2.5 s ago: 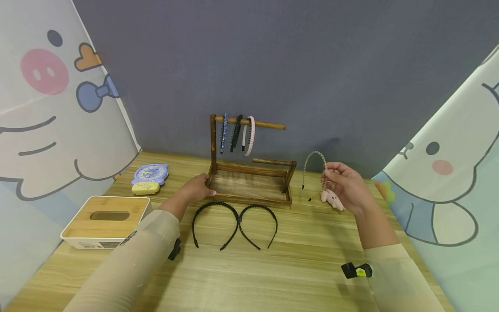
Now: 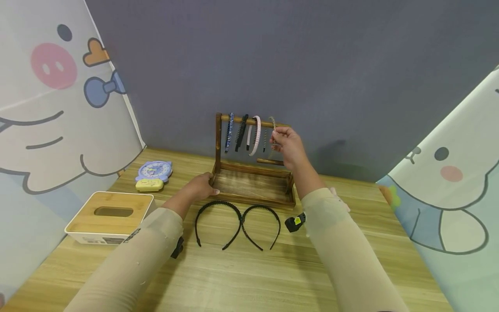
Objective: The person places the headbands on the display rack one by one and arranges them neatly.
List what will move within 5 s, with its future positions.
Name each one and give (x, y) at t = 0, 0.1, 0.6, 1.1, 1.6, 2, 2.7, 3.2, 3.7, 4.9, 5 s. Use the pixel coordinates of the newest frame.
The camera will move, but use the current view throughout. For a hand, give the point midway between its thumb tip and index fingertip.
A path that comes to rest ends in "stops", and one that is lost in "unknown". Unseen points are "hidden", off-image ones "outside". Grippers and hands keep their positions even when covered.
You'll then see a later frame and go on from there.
right hand: (273, 129) (272, 130) (270, 131) (274, 131) (291, 135) (301, 149) (289, 192) (280, 214) (276, 223) (286, 217) (287, 216)

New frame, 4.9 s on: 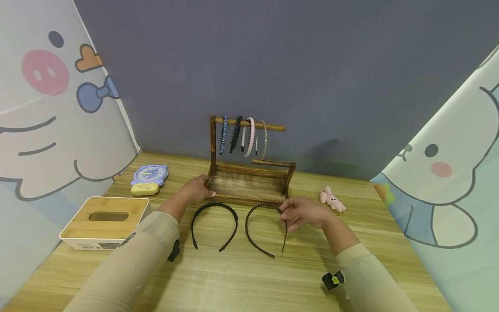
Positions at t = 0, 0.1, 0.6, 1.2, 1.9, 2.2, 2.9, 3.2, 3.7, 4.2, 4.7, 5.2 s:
black toothed headband: (266, 228) (267, 225) (276, 204) (293, 167) (290, 146) (285, 148) (284, 162) (283, 169) (283, 172) stops
right hand: (281, 217) (283, 216) (292, 207) (308, 180) (299, 163) (292, 164) (288, 176) (287, 181) (286, 184) (286, 184) (289, 182) (297, 173)

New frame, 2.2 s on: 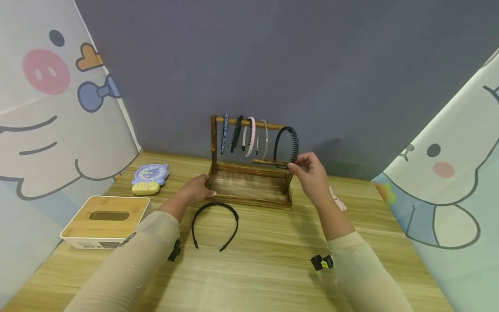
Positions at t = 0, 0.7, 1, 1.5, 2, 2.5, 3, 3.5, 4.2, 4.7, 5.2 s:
black toothed headband: (286, 147) (285, 162) (284, 169) (284, 172) stops
right hand: (293, 163) (289, 176) (288, 181) (286, 184) (287, 184) (290, 182) (297, 173) (297, 164) (244, 198) (233, 215) (235, 221)

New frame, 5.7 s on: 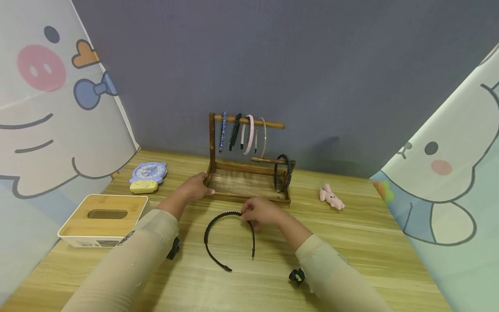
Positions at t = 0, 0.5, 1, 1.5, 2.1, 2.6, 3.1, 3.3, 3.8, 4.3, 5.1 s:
black toothed headband: (230, 239) (242, 231) (255, 229) (259, 209) (272, 187) (290, 166) (290, 153) (284, 154) (273, 166) (270, 173) (270, 172)
right hand: (239, 220) (255, 216) (265, 213) (277, 214) (293, 202) (306, 184) (299, 172) (293, 171) (277, 175) (272, 178) (271, 177)

